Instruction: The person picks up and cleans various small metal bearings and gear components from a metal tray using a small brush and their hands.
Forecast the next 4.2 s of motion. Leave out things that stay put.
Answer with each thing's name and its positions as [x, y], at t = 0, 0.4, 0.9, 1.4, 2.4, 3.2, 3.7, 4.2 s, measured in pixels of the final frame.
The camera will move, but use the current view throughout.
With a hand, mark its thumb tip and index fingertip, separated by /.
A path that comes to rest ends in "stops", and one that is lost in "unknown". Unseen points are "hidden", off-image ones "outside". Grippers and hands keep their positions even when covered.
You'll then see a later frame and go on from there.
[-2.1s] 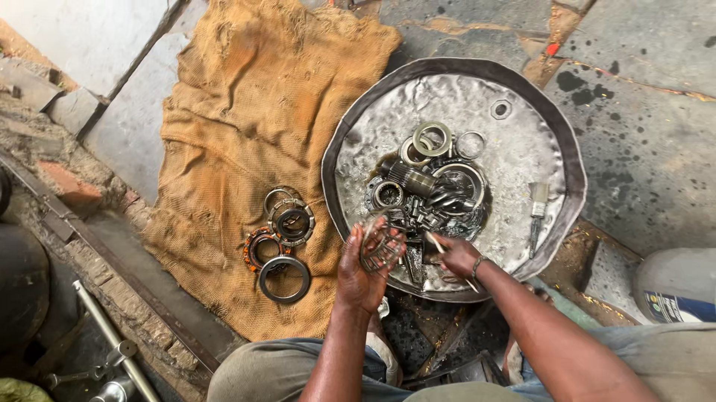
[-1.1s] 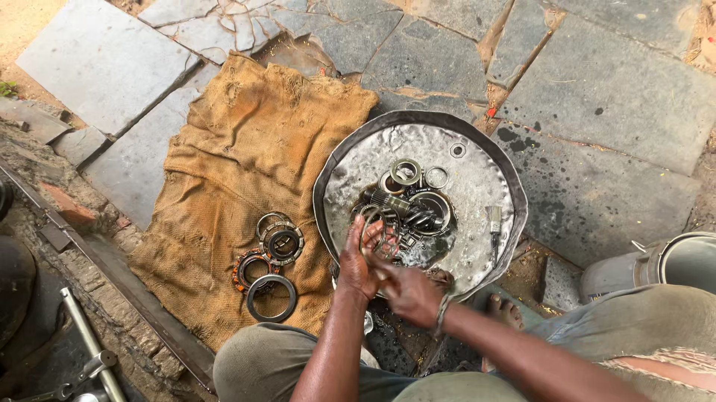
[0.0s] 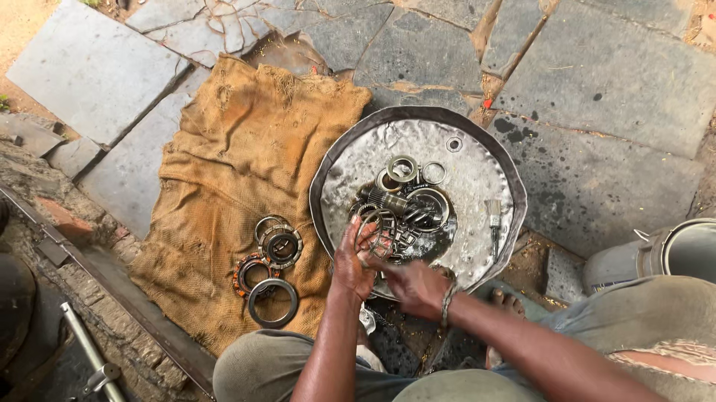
metal bearing cage ring: [377, 233] [373, 231] [380, 223] [378, 236] [384, 231] [375, 227] [371, 226] [364, 240]
white toothbrush: [394, 272] [394, 297] [401, 288] [405, 258] [405, 275] [384, 284] [386, 291] [448, 282]
left hand: [350, 217]/[375, 221] [350, 222]/[360, 222] [354, 221]/[379, 218] [357, 219]/[376, 223] [365, 223]/[378, 222] [341, 220]/[373, 216] [341, 219]/[367, 222] [337, 226]/[357, 223]
right hand: [398, 281]/[375, 257] [383, 292]/[367, 259] [386, 275]/[374, 246] [400, 266]/[388, 251] [387, 270]/[377, 242] [381, 281]/[366, 255] [377, 282]/[364, 255] [432, 279]/[433, 260]

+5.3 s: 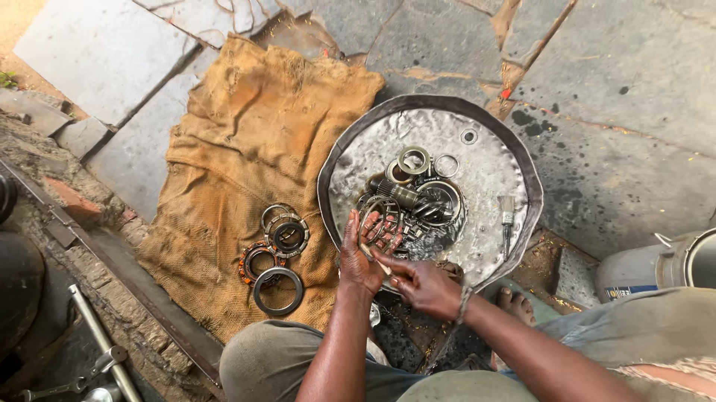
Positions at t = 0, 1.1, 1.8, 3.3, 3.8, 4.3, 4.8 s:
metal bearing cage ring: [380, 223] [389, 228] [378, 226] [387, 236] [388, 238] [382, 234] [375, 246]
white toothbrush: [396, 279] [395, 283] [398, 270] [414, 274] [412, 280] [406, 273] [465, 276]
left hand: [349, 220]/[358, 212] [335, 222]/[382, 227] [344, 221]/[366, 228] [361, 224]/[375, 223] [370, 218]/[373, 224] [356, 219]/[375, 223] [354, 224]/[368, 231]
right hand: [397, 283]/[378, 254] [386, 283]/[367, 248] [398, 283]/[377, 260] [419, 282]/[400, 263] [416, 282]/[398, 265] [406, 282]/[389, 260] [457, 274]/[450, 261]

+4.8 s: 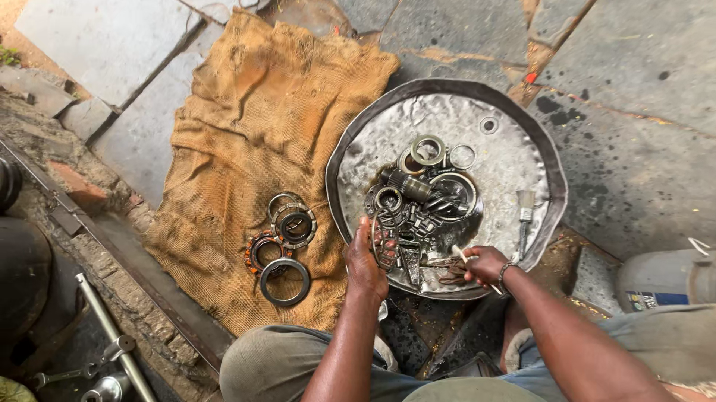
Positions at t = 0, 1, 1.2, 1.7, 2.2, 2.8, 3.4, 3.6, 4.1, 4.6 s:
metal bearing cage ring: [384, 242] [378, 223] [393, 225] [392, 232] [395, 235] [391, 228] [398, 243] [397, 243] [398, 242] [394, 233]
white toothbrush: [477, 269] [438, 268] [424, 261] [407, 264] [409, 268] [391, 279] [446, 253] [424, 289] [430, 292] [419, 285]
left hand: [361, 220]/[377, 226] [343, 221]/[365, 199] [362, 221]/[388, 212] [365, 226]/[398, 222] [368, 228]/[401, 224] [354, 231]/[377, 219] [374, 224]/[395, 213] [364, 225]/[385, 215] [363, 224]/[381, 210] [355, 226]/[377, 217]
right hand: [468, 267]/[461, 253] [424, 246]/[408, 228] [416, 228]/[407, 212] [402, 243]/[398, 222] [403, 243]/[397, 222] [399, 273]/[390, 272] [468, 257]/[433, 244] [426, 293]/[403, 274] [430, 293]/[409, 269] [425, 288]/[403, 269]

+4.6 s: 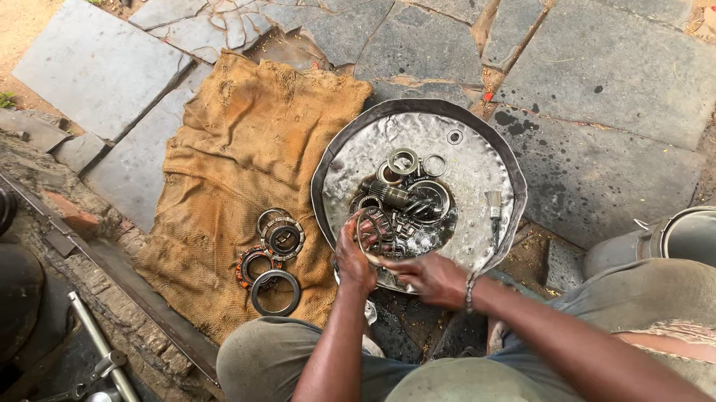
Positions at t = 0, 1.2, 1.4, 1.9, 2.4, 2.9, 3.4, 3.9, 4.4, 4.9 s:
metal bearing cage ring: [375, 232] [375, 240] [371, 239] [371, 239] [374, 240] [372, 240] [382, 227] [402, 220] [408, 220] [385, 227]
white toothbrush: [396, 269] [449, 247] [464, 228] [470, 230] stops
small dark oily rag: [438, 268] [438, 268] [438, 268] [433, 232] [433, 241] [426, 236] [379, 224] [408, 205] [420, 210] [383, 230]
left hand: [340, 227]/[359, 220] [360, 231]/[368, 229] [360, 228]/[367, 228] [356, 235]/[366, 234] [359, 236]/[373, 236] [357, 234]/[375, 233] [359, 215]/[391, 223] [395, 236]/[384, 230] [391, 230]/[392, 237] [368, 216]/[358, 217]
right hand: [403, 278]/[384, 263] [452, 263]/[453, 260] [460, 233]/[468, 237] [440, 250]/[438, 237] [440, 257]/[431, 254] [420, 256]/[417, 250] [377, 229]/[385, 214] [396, 190]/[397, 198] [421, 176]/[413, 200] [387, 219]/[392, 220]

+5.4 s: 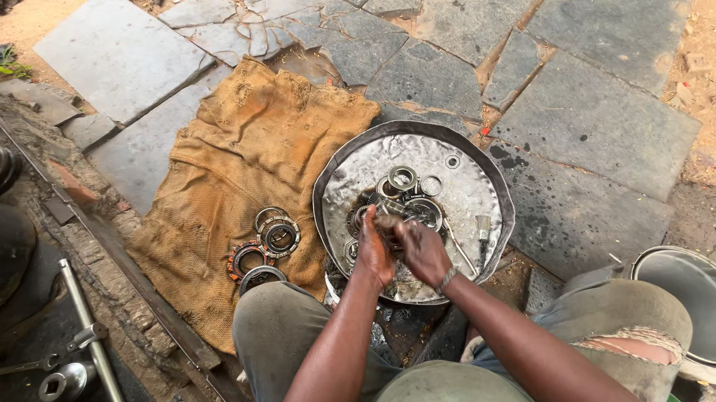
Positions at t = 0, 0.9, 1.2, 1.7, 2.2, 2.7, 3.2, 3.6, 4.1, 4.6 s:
metal bearing cage ring: [387, 227] [399, 225] [395, 229] [396, 234] [395, 235] [401, 233] [390, 229] [395, 228] [390, 231] [386, 232]
small dark oily rag: [387, 224] [403, 212] [395, 227] [391, 238] [394, 228] [397, 221] [394, 214] [397, 230] [392, 237] [389, 239]
left hand: [365, 205]/[395, 224] [373, 209]/[403, 210] [368, 213]/[401, 215] [375, 209]/[402, 222] [375, 213]/[406, 214] [378, 212]/[407, 215] [362, 213]/[380, 208] [370, 216]/[389, 213] [364, 215]/[382, 212] [368, 215]/[385, 204]
right hand: [401, 223]/[393, 227] [400, 208]/[403, 201] [393, 247]/[384, 242] [396, 256]/[386, 253] [400, 225]/[392, 218] [403, 234]/[393, 214] [405, 228]/[395, 207] [397, 247]/[401, 237] [390, 246]/[400, 249] [396, 253]/[394, 247]

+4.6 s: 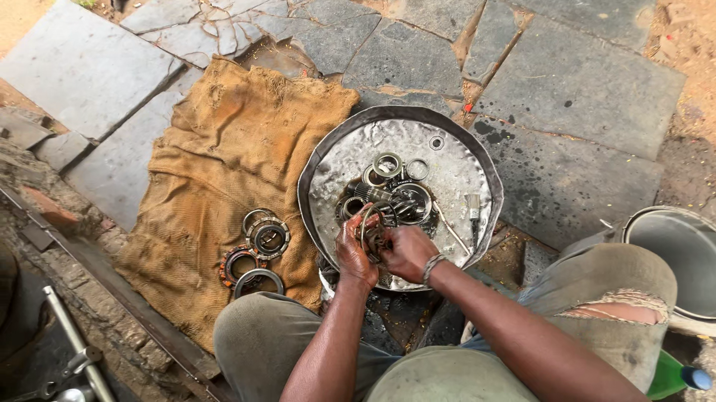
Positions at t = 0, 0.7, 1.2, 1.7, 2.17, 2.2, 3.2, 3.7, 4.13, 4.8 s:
metal bearing cage ring: [373, 231] [376, 229] [381, 231] [373, 226] [397, 229] [400, 230] [384, 237] [385, 231] [385, 228] [388, 236]
small dark oily rag: [377, 238] [376, 232] [387, 233] [385, 247] [434, 225] [431, 228] [387, 237] [390, 229] [395, 220] [390, 246]
left hand: [353, 216]/[370, 204] [347, 217]/[374, 211] [360, 214]/[375, 211] [343, 214]/[369, 209] [360, 215]/[384, 206] [362, 214]/[384, 206] [363, 210]/[390, 222] [358, 211]/[378, 212] [357, 216]/[378, 213] [362, 212]/[378, 224]
right hand: [386, 251]/[384, 245] [389, 254]/[378, 251] [414, 240]/[391, 236] [390, 254]/[380, 245] [431, 201]/[423, 209] [428, 202]/[419, 211] [390, 250]/[393, 246] [390, 240]/[385, 237] [385, 227]/[382, 221] [395, 257]/[386, 250]

